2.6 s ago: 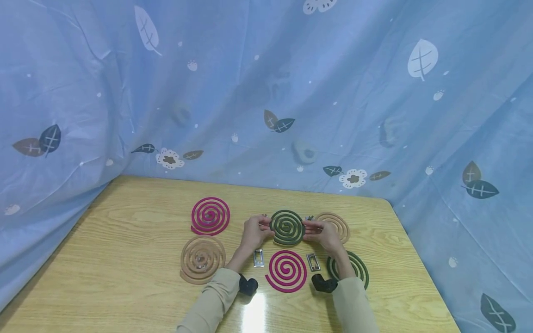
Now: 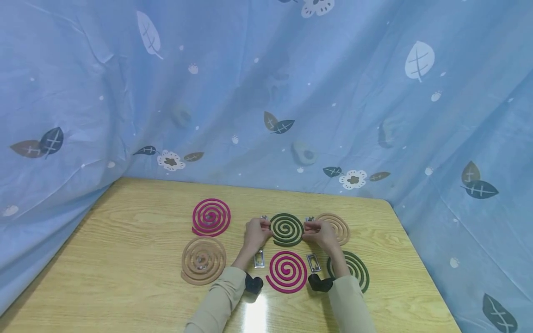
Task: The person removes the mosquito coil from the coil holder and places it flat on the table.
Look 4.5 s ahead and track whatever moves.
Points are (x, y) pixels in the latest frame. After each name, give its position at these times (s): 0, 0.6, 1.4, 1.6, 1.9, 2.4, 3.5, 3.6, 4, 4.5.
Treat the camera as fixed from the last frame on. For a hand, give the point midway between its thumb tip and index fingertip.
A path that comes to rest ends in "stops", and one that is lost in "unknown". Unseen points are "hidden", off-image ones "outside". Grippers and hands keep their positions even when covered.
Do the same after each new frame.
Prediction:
tan mosquito coil: (203, 259) (203, 259) (203, 259) (203, 259) (203, 259) (203, 260) (203, 260) (204, 260) (210, 257) (217, 256)
left hand: (273, 230) (276, 226) (247, 262) (223, 262) (191, 260) (183, 260) (182, 259) (183, 258) (191, 256) (197, 258)
right hand: (306, 232) (303, 228) (273, 258) (262, 263) (244, 265) (229, 265) (224, 261) (225, 260) (228, 258) (232, 259)

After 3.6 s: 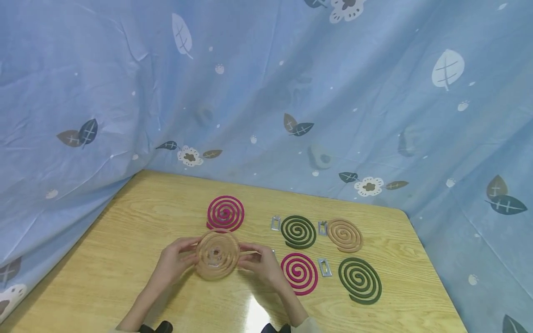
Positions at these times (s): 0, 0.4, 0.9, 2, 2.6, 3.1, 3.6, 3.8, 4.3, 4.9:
tan mosquito coil: (217, 254) (224, 252) (230, 252) (245, 256) (245, 262) (243, 267) stops
left hand: (199, 251) (206, 250) (212, 252) (228, 257) (229, 262) (225, 267) stops
right hand: (239, 257) (242, 255) (246, 256) (263, 259) (264, 265) (263, 268) stops

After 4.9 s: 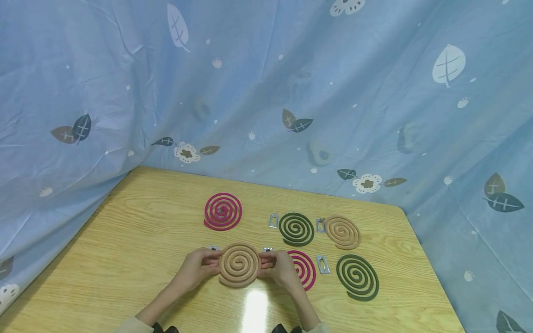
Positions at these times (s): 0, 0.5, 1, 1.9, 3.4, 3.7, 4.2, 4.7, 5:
left hand: (221, 264) (222, 264) (222, 265) (223, 265) (224, 267) (223, 267) (222, 255) (218, 239) (211, 226)
right hand: (259, 268) (258, 268) (258, 268) (258, 269) (258, 270) (259, 270) (261, 260) (253, 245) (251, 240)

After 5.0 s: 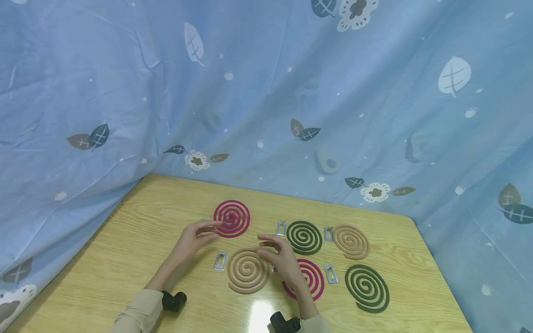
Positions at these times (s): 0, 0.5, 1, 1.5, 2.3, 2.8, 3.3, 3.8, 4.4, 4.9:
magenta mosquito coil: (232, 218) (232, 218) (232, 218) (231, 218) (231, 218) (233, 217) (236, 217) (240, 218) (246, 221) (250, 221)
left hand: (220, 232) (216, 222) (218, 220) (214, 215) (217, 215) (219, 215) (221, 217) (225, 218) (231, 221) (234, 222)
right hand: (259, 246) (251, 233) (247, 226) (249, 224) (249, 222) (250, 222) (251, 223) (256, 225) (263, 227) (267, 227)

